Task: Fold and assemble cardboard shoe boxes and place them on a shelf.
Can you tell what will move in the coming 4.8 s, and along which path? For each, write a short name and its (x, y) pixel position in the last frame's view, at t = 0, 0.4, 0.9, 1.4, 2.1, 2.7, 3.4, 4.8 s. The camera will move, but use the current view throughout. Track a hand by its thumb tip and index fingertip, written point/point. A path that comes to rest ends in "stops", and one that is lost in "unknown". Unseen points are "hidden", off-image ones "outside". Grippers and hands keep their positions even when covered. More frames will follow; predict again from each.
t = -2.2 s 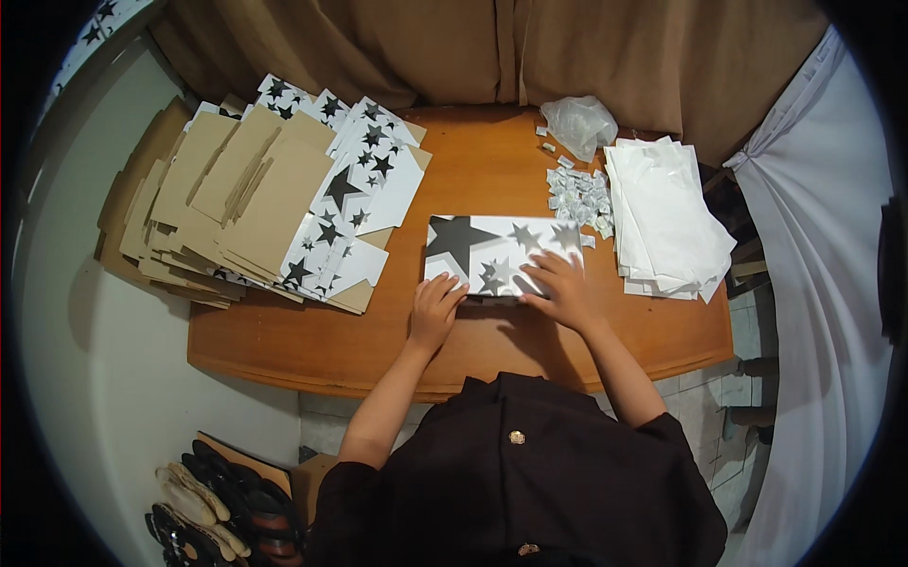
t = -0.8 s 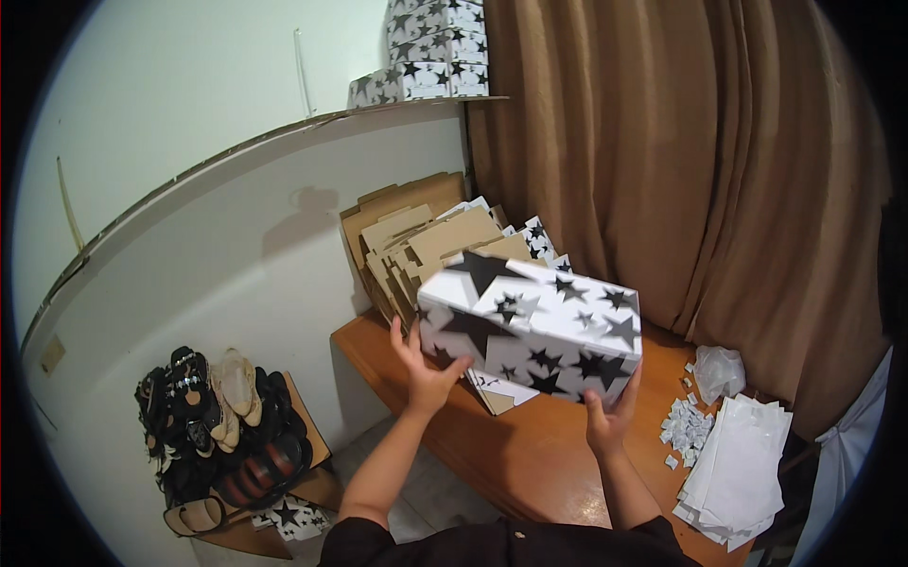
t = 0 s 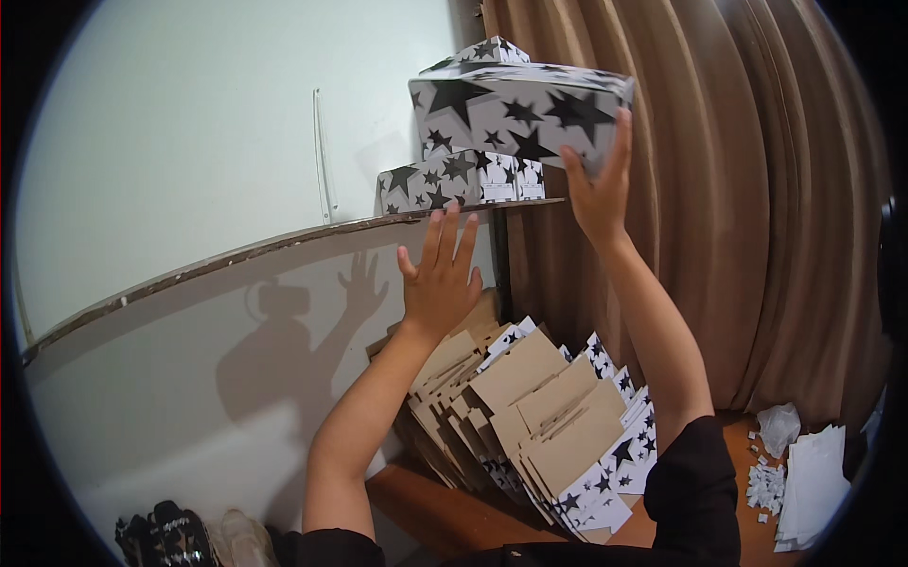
white shoe box with black stars: (519, 116) (453, 121) (437, 136) (433, 136) (436, 133) hidden hidden hidden
white shoe box with black stars: (585, 454) (585, 454) (585, 454) (585, 454) (585, 454) (585, 454) (592, 465) (717, 500)
left hand: (474, 271)/(475, 222) (440, 260)/(456, 224) (441, 257)/(467, 226) (444, 262)/(463, 230) (446, 265)/(466, 232) (513, 403)/(515, 369) (573, 531)/(582, 524) (624, 475)/(640, 468)
right hand: (571, 148)/(629, 116) (489, 129)/(515, 100) (475, 159)/(492, 138) (461, 135)/(507, 110) (454, 150)/(491, 127) (593, 417)/(600, 403) (666, 525)/(668, 518) (793, 526)/(783, 513)

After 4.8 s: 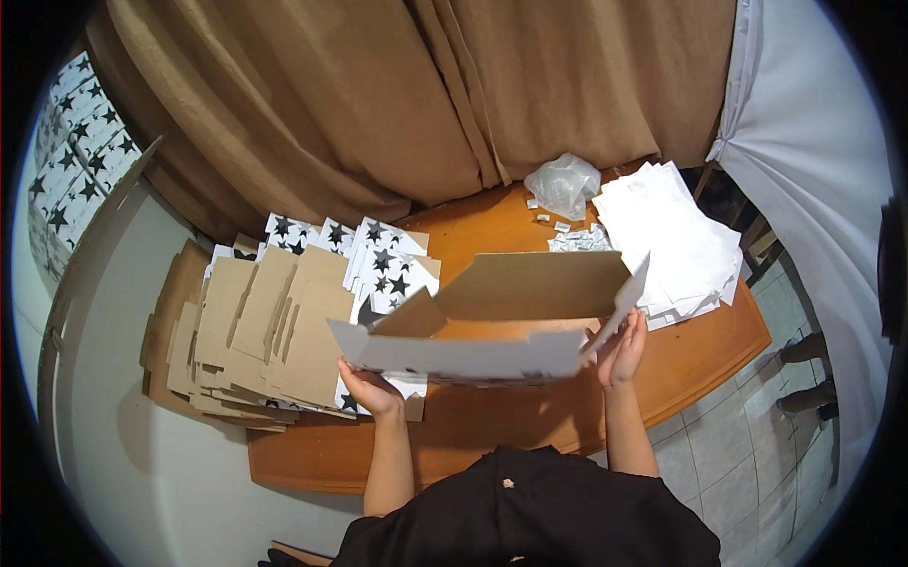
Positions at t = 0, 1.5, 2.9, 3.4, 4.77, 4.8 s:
white shoe box with black stars: (490, 323) (534, 389) (534, 368) (521, 368) stops
left hand: (336, 363)/(353, 343) (452, 382)/(467, 386) (439, 376)/(440, 363) (472, 406)/(456, 373) (491, 402)/(475, 372) (491, 403)/(475, 373)
right hand: (643, 315)/(619, 296) (618, 339)/(607, 349) (627, 346)/(636, 320) (603, 351)/(600, 325) (572, 376)/(575, 358) (572, 376)/(575, 358)

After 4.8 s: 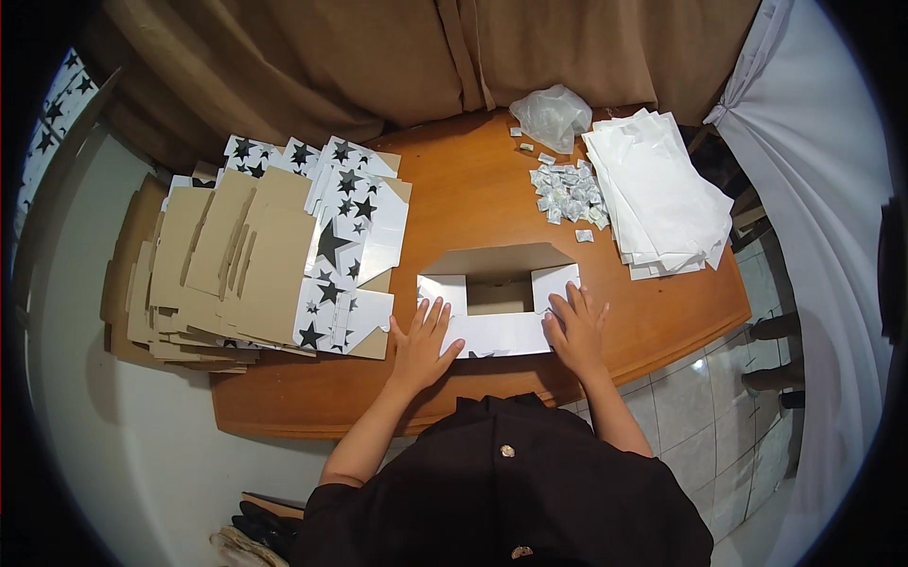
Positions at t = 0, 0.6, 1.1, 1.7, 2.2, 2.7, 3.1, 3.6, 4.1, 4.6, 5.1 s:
white shoe box with black stars: (499, 305) (498, 312) (498, 309) (501, 309) (491, 259) (510, 305) (507, 311) (474, 301) (477, 305) (477, 301) (476, 296)
left hand: (462, 343)/(445, 309) (424, 279)/(421, 264) (455, 296)/(415, 265) (419, 280)/(419, 283) (423, 301)/(390, 249) (445, 356)/(428, 330) (436, 349)/(449, 327) (470, 342)/(488, 319) (485, 358)/(492, 319) unknown
right hand: (550, 320)/(555, 301) (570, 267)/(564, 261) (546, 291)/(562, 257) (589, 265)/(579, 278) (600, 266)/(598, 247) (594, 335)/(595, 331) (591, 341)/(580, 330) (564, 323)/(552, 306) (520, 329)/(511, 313) unknown

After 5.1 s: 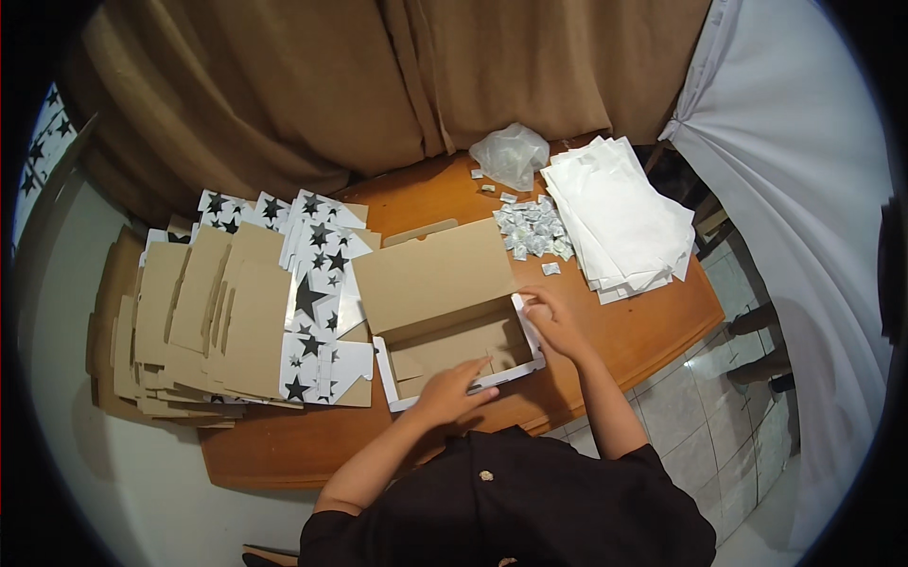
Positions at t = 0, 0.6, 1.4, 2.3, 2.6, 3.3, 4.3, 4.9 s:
white shoe box with black stars: (454, 337) (473, 324) (458, 322) (458, 322) (458, 322) (474, 322) stops
white tissue paper sheet: (617, 214) (616, 212) (556, 297) (477, 308) (475, 314) (478, 333) stops
left hand: (495, 392)/(490, 359) (516, 380)/(523, 362) (521, 340)/(537, 318) (419, 243)/(418, 239) (462, 297)/(460, 267) (488, 359)/(509, 341) (460, 374)/(464, 367) (459, 333)/(467, 301)
right hand: (528, 312)/(522, 293) (619, 284)/(619, 274) (555, 372)/(535, 366) (538, 341)/(556, 316) (534, 341)/(542, 322) (519, 378)/(517, 366) (554, 299)/(556, 293) (527, 305)/(523, 300)

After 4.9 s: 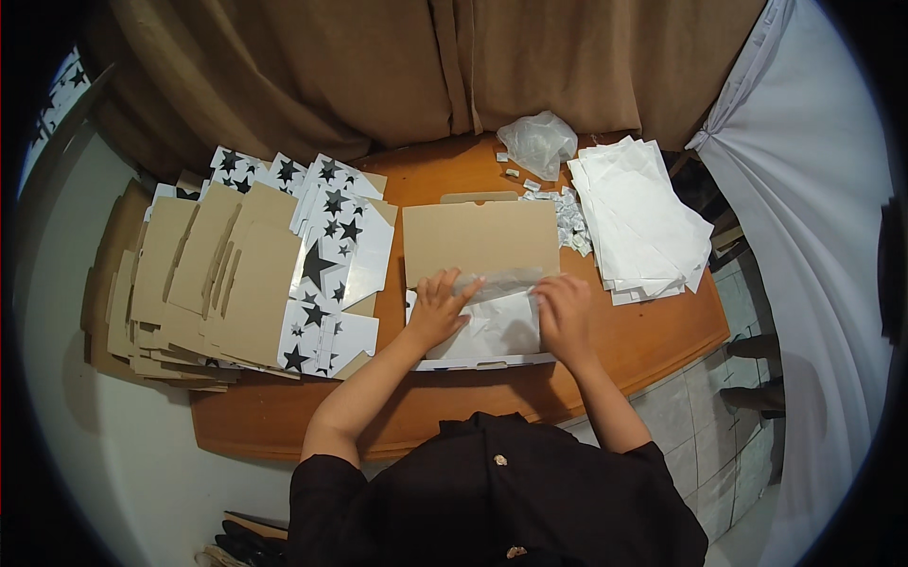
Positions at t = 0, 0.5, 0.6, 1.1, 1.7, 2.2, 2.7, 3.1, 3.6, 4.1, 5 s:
white shoe box with black stars: (485, 312) (485, 312) (485, 312) (485, 312) (485, 312) (485, 312) (487, 310) (484, 321) (486, 331) (484, 325) (481, 316)
left hand: (468, 318)/(481, 286) (466, 307)/(466, 291) (468, 314)/(470, 296) (466, 285)/(480, 271) (465, 307)/(473, 303) (469, 351)/(478, 336) (456, 375)/(459, 366) (455, 375)/(464, 366) (477, 393)/(482, 387) (457, 373)/(436, 340) (444, 364)/(443, 345)
right hand: (544, 299)/(540, 293) (513, 340)/(511, 336) (511, 344)/(509, 342) (510, 336)/(513, 329) (526, 326)/(526, 327) (517, 331)/(508, 328) (560, 243)/(580, 230) (535, 296)/(582, 257) (532, 375)/(576, 328) (524, 367)/(548, 342) (532, 357)/(535, 341)

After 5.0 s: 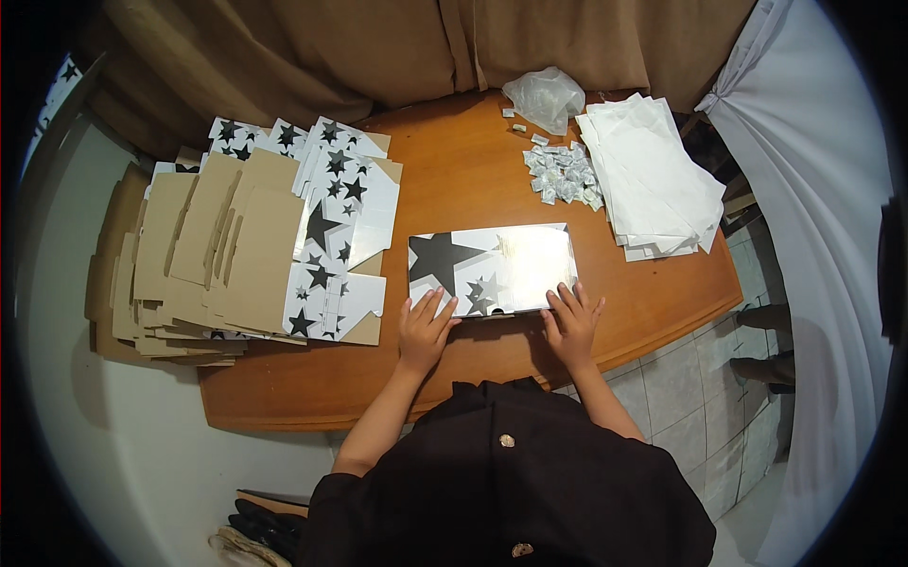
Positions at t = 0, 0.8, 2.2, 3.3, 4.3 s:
white shoe box with black stars: (492, 271) (493, 271) (491, 263) (277, 188) hidden
left hand: (454, 322)/(454, 302) (456, 321)/(454, 301) (455, 313)/(455, 295) (238, 281)/(222, 264) unknown
right hand: (545, 314)/(548, 297) (509, 325)/(504, 318) (510, 304)/(506, 288) (453, 247)/(487, 197) unknown

